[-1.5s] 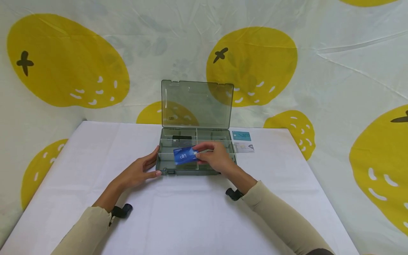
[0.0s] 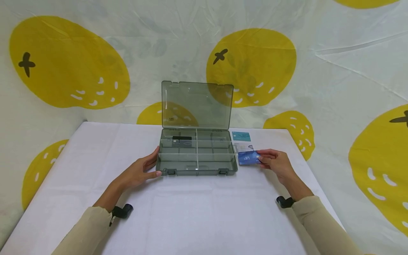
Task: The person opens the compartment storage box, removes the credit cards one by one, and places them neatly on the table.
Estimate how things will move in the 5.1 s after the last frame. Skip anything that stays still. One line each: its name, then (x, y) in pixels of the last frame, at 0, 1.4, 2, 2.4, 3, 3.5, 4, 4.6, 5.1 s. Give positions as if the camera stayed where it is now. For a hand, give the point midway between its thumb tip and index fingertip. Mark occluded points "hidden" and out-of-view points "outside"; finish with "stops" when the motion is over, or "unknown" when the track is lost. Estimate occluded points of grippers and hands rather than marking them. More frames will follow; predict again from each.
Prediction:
black credit card: (182, 141) (182, 141) (182, 141) (182, 141) (182, 141) (182, 141) (174, 141) stops
right hand: (263, 155) (242, 143) (206, 135) (193, 131) (182, 125) (176, 128) stops

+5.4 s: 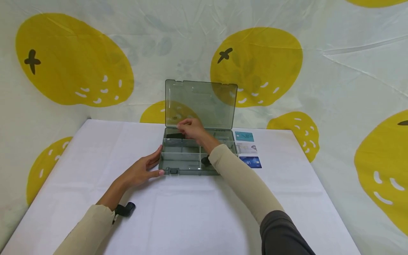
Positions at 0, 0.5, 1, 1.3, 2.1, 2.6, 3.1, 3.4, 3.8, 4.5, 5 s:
black credit card: (177, 138) (177, 136) (177, 135) (177, 134) (182, 129) (190, 134) (210, 137) (221, 140) (240, 150) (256, 170) (255, 177)
right hand: (181, 126) (183, 126) (181, 130) (181, 130) (193, 126) (204, 130) (225, 136) (237, 140) (255, 150) (271, 169) (270, 175)

